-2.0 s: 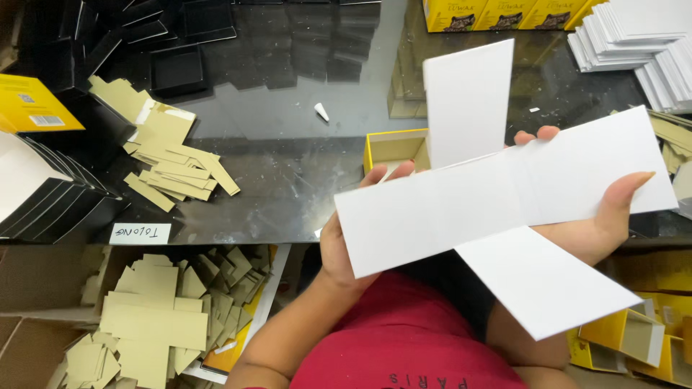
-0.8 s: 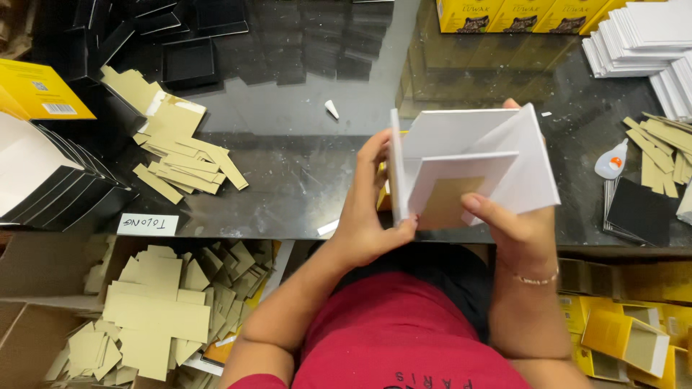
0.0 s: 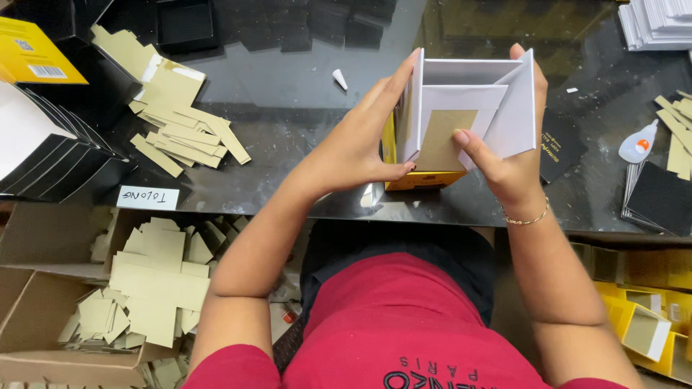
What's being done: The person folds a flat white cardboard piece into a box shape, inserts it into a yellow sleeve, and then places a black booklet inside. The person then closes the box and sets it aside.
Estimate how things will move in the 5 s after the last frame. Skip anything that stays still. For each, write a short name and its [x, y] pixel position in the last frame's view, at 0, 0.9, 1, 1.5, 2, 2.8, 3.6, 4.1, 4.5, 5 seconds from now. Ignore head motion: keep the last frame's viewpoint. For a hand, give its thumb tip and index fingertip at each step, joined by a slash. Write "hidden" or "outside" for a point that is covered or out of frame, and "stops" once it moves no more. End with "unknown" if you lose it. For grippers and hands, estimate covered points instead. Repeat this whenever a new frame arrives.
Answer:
white cardboard insert: [467, 113] [457, 116] [452, 114] [449, 125] [426, 127] [433, 114] [435, 105] [431, 98] [438, 102] [400, 106]
yellow box sleeve: [416, 176] [426, 181] [425, 180] [420, 187] [401, 187] [413, 173] [405, 161] stops
left hand: [415, 161]/[414, 57] [406, 167]/[411, 62] [403, 161]/[408, 58] [409, 163]/[414, 74] [375, 189]/[357, 89] [406, 170]/[374, 81] [428, 174]/[359, 109] [435, 154]/[365, 115] [440, 159]/[370, 120] [438, 171]/[374, 122]
right hand: [460, 131]/[522, 55] [452, 137]/[509, 86] [437, 166]/[450, 116] [450, 188]/[492, 104] [466, 189]/[464, 182] [456, 160]/[446, 84] [441, 159]/[476, 75] [427, 152]/[471, 77] [436, 163]/[474, 80] [396, 110]/[386, 62]

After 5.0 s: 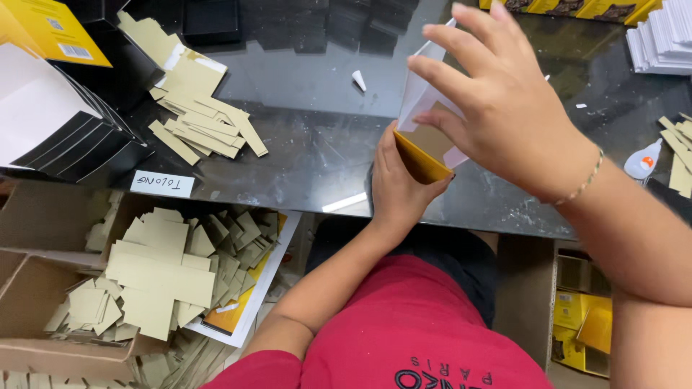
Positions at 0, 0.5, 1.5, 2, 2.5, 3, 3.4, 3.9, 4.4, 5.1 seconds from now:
white cardboard insert: [427, 108] [446, 140] [461, 99] [462, 119] [445, 127] [438, 131] [443, 126] [443, 126] [463, 149] [474, 171]
yellow box sleeve: [422, 160] [421, 160] [425, 159] [436, 172] [436, 172] [436, 172] [436, 172] [439, 163] [417, 161] [432, 163]
black lid with gold lettering: [575, 152] [575, 152] [575, 152] [575, 152] [575, 152] [575, 152] [575, 152] [575, 152] [551, 169] [495, 178]
left hand: [451, 176]/[392, 124] [448, 179]/[395, 125] [426, 182]/[401, 108] [451, 98]/[453, 103] [429, 122]/[431, 126] [419, 133]/[420, 139] [428, 157]/[434, 131] [443, 177]/[413, 138] [423, 196]/[419, 102] [438, 207]/[458, 163]
right hand: [421, 112]/[418, 65] [416, 115]/[428, 116] [506, 94]/[517, 45] [470, 77]/[452, 39] [453, 97]/[439, 65] [451, 109]/[431, 80] [473, 113]/[455, 66] [485, 127]/[470, 130] [534, 188]/[555, 139] [480, 227]/[501, 150]

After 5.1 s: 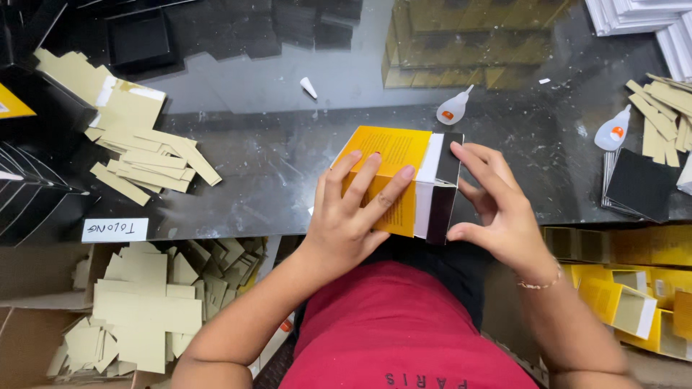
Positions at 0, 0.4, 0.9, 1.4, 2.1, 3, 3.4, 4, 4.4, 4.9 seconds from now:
white cardboard insert: [428, 178] [432, 159] [418, 180] [405, 147] [376, 155] hidden hidden hidden [389, 152] [376, 178]
yellow box sleeve: [384, 175] [389, 154] [379, 166] [371, 142] [372, 115] [372, 129] [380, 160] [387, 176] [383, 113] [376, 142]
black lid with gold lettering: [446, 189] [444, 167] [424, 176] [410, 146] [377, 154] [374, 171] [392, 196] [395, 216] [381, 176] [369, 190]
left hand: [400, 219]/[408, 175] [389, 198]/[364, 113] [378, 148]/[382, 133] [357, 109]/[368, 103] [376, 200]/[354, 93] [373, 204]/[367, 119] [403, 226]/[362, 127] [402, 236]/[380, 156] [357, 242]/[333, 105] [371, 223]/[349, 107]
right hand: [442, 237]/[456, 151] [429, 219]/[468, 134] [455, 139]/[434, 136] [435, 103]/[410, 123] [408, 185]/[404, 88] [396, 186]/[391, 130] [404, 227]/[358, 127] [401, 235]/[380, 161] [406, 193]/[439, 85] [386, 217]/[385, 110]

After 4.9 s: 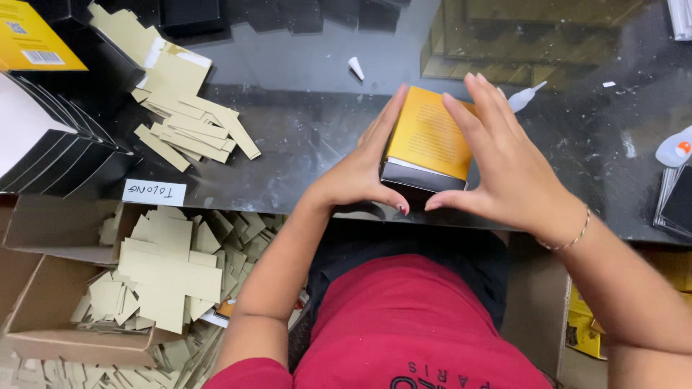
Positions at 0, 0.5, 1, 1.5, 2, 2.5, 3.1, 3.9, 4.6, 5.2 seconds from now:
white cardboard insert: [424, 170] [428, 189] [428, 188] [428, 186] hidden hidden hidden hidden [440, 104] [449, 120]
yellow box sleeve: [430, 132] [424, 155] [441, 169] [432, 147] [441, 161] [447, 168] [449, 162] [428, 168] [425, 157] [426, 169]
black lid with gold lettering: [422, 182] [405, 198] [415, 210] [424, 197] [448, 204] [429, 217] [455, 212] [464, 141] [605, 163] [640, 169]
left hand: [413, 215]/[403, 92] [418, 235]/[417, 108] [442, 243]/[436, 134] [402, 240]/[400, 105] [432, 240]/[424, 117] [449, 247]/[450, 153] [434, 224]/[441, 147] [432, 175]/[416, 87] [438, 115]/[411, 26] [473, 153]/[434, 33]
right hand: [430, 210]/[445, 100] [431, 222]/[414, 125] [432, 229]/[443, 168] [467, 219]/[479, 119] [444, 233]/[433, 122] [444, 229]/[455, 161] [453, 227]/[458, 150] [426, 177]/[414, 97] [542, 167]/[598, 106] [493, 130]/[548, 83]

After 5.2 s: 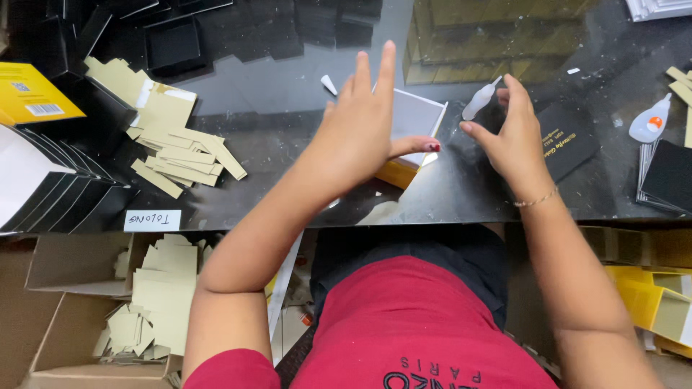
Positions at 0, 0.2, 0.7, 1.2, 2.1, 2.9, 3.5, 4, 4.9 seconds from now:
white cardboard insert: [413, 122] [413, 128] [399, 124] [399, 105] [389, 91] [377, 87] [409, 97] [381, 118] [379, 121]
yellow box sleeve: [398, 171] [386, 167] [378, 155] [382, 150] [385, 144] [395, 130] [402, 149] [374, 169] [374, 171]
small glue bottle: [480, 100] [481, 99] [503, 113] [469, 117] [384, 116] [499, 95] [523, 98] [509, 125] [378, 149]
left hand: [440, 150]/[387, 45] [394, 111]/[404, 44] [430, 88]/[427, 33] [392, 123]/[405, 51] [379, 108]/[370, 125] [364, 135]/[367, 128] [379, 137]/[381, 141] [398, 166]/[373, 55] [364, 125]/[354, 133]
right hand: [465, 127]/[511, 77] [471, 113]/[478, 99] [494, 120]/[498, 94] [486, 122]/[477, 104] [435, 105]/[408, 105] [509, 95]/[513, 78] [530, 101]/[529, 85] [517, 130]/[518, 113] [412, 139]/[398, 139]

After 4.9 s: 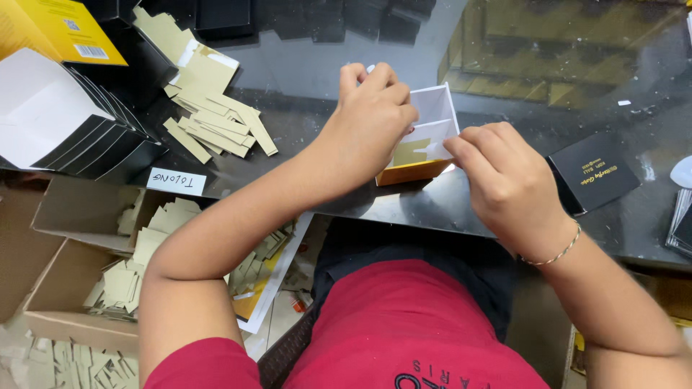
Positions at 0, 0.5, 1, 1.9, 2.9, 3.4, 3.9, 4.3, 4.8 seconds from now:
white cardboard insert: [428, 121] [428, 120] [422, 117] [427, 102] [433, 105] [444, 143] [454, 110] [442, 136] [466, 113]
yellow box sleeve: [413, 171] [409, 173] [431, 165] [439, 151] [396, 154] [425, 176] [437, 173] [419, 169] [443, 160]
small glue bottle: [442, 149] [421, 156] [559, 115] [501, 103] [483, 96] stops
left hand: [412, 123]/[400, 129] [384, 131]/[395, 139] [395, 158]/[397, 162] [428, 147]/[423, 147] [406, 178]/[421, 83] [413, 191]/[423, 94] [433, 188]/[418, 98] [451, 195]/[384, 127] [462, 205]/[410, 111]
right hand: [466, 145]/[451, 142] [455, 151]/[435, 155] [562, 118]/[571, 109] [486, 117]/[502, 95] [395, 177]/[409, 162] [430, 123]/[419, 131] [432, 144]/[439, 151] [440, 117]/[417, 118] [453, 138]/[438, 143]

